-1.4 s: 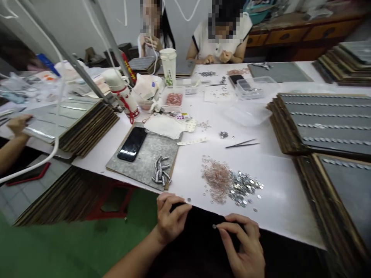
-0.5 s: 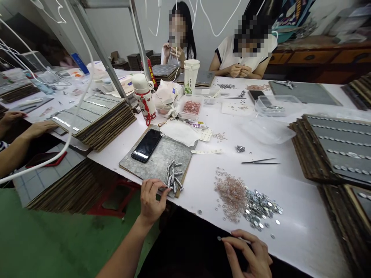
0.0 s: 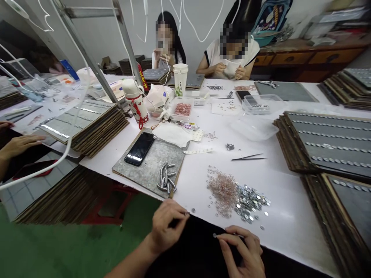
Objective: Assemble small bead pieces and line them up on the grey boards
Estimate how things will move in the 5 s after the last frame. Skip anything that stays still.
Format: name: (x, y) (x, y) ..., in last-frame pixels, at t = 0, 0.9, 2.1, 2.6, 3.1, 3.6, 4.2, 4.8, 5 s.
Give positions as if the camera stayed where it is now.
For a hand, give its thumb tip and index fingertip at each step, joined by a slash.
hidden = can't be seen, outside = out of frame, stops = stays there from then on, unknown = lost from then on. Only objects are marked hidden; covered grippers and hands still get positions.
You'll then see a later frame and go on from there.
small round bead piece: (215, 236) (220, 249) (216, 241) (220, 245) (220, 249) (221, 246) (364, 233) outside outside
left hand: (186, 216)/(187, 220) (219, 243)/(220, 241) (216, 241)/(215, 237) (218, 245)/(216, 237) (218, 249)/(224, 248) (216, 251)/(227, 251) (207, 234)/(219, 236) (206, 219)/(212, 218) (207, 218)/(212, 218)
right hand: (221, 240)/(221, 239) (230, 252)/(225, 253) (248, 246)/(244, 238) (258, 246)/(255, 243) (221, 251)/(224, 258) (221, 247)/(226, 251) (366, 235)/(366, 240) outside outside

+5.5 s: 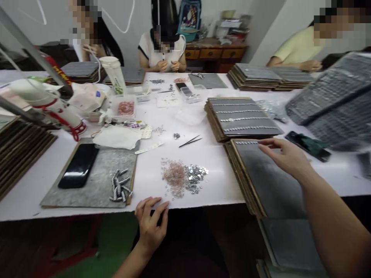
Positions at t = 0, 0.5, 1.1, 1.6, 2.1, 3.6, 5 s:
small round bead piece: hidden hidden (173, 232) (172, 230) (165, 217) (132, 223) (130, 231)
left hand: (163, 208)/(167, 203) (164, 209)/(166, 200) (171, 228)/(170, 231) (170, 230)/(169, 233) (113, 202)/(110, 197) (106, 206)/(106, 201) (114, 208)/(116, 206)
right hand: (256, 148)/(256, 146) (176, 216)/(172, 208) (178, 229)/(176, 231) (178, 229)/(175, 228) (165, 215)/(165, 214) (135, 219)/(136, 221) (135, 225)/(134, 227)

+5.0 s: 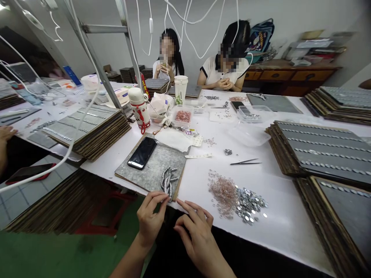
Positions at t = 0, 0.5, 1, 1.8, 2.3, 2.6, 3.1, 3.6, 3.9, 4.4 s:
small round bead piece: (174, 228) (202, 237) (218, 240) (222, 249) (224, 260) (222, 259) (222, 256) (220, 251) stops
left hand: (166, 198)/(169, 197) (161, 202)/(161, 199) (164, 202)/(166, 201) (199, 244)/(197, 246) (220, 250)/(223, 254) (222, 254)/(223, 252) (222, 252)/(221, 251) (219, 250)/(218, 246) (220, 250)/(217, 243) (220, 251)/(219, 245)
right hand: (180, 225)/(177, 225) (208, 235)/(207, 234) (224, 242)/(223, 241) (230, 250)/(227, 252) (235, 260)/(230, 262) (232, 259)/(227, 262) (229, 256)/(225, 258) (248, 247)/(244, 241) (252, 241)/(252, 229) (242, 250)/(242, 252)

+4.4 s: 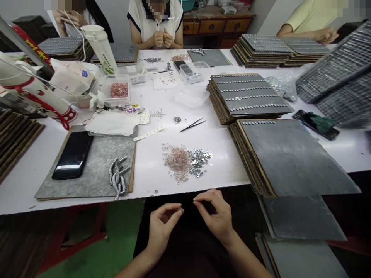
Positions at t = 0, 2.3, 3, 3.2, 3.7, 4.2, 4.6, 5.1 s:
small round bead piece: (182, 209) (283, 118) hidden hidden hidden hidden hidden hidden
left hand: (180, 211)/(180, 206) (170, 190)/(175, 191) (170, 193)/(167, 178) (170, 192)/(170, 181) (165, 202)/(172, 201) (121, 200)/(120, 199) (116, 201)/(119, 199) (117, 200)/(116, 203)
right hand: (196, 201)/(195, 202) (286, 114)/(284, 118) (176, 193)/(170, 180) (177, 193)/(172, 181) (176, 202)/(172, 195) (178, 202)/(178, 201) stops

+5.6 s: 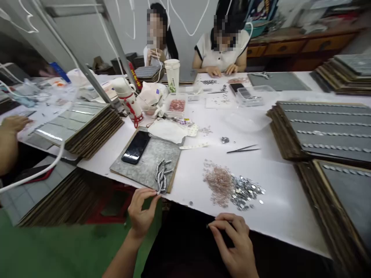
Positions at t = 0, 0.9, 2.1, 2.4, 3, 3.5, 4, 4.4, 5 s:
small round bead piece: (208, 225) (207, 226) (222, 236) (211, 236) (211, 233) (214, 233) stops
left hand: (158, 194)/(157, 194) (155, 193)/(155, 195) (216, 236)/(212, 237) (209, 227)/(212, 231) (209, 228)/(209, 228) (211, 231)/(210, 225) (214, 235)/(212, 230) (212, 236)/(213, 233) (210, 238)/(217, 238)
right hand: (213, 226)/(212, 226) (212, 226)/(211, 225) (230, 236)/(225, 237) (220, 238)/(216, 239) (218, 236)/(215, 236) (250, 225)/(254, 210) (259, 225)/(258, 224) (224, 239)/(226, 244) (212, 235)/(217, 238)

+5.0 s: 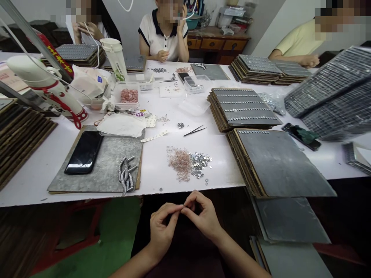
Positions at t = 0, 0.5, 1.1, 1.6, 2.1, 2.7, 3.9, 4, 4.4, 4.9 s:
small round bead piece: (183, 207) (261, 144) (273, 130) hidden hidden hidden hidden hidden hidden hidden
left hand: (180, 210)/(185, 208) (175, 199)/(181, 193) (175, 192)/(180, 181) (170, 194)/(173, 189) (172, 198)/(177, 196) (177, 202)/(177, 208) (125, 194)/(122, 198) stops
right hand: (181, 207)/(186, 207) (259, 145)/(259, 147) (273, 129)/(275, 130) (231, 162)/(230, 158) (181, 201)/(178, 192) (186, 208)/(183, 197) (180, 201)/(179, 202) (181, 200)/(180, 202) (185, 201)/(183, 203) (190, 203)/(187, 206)

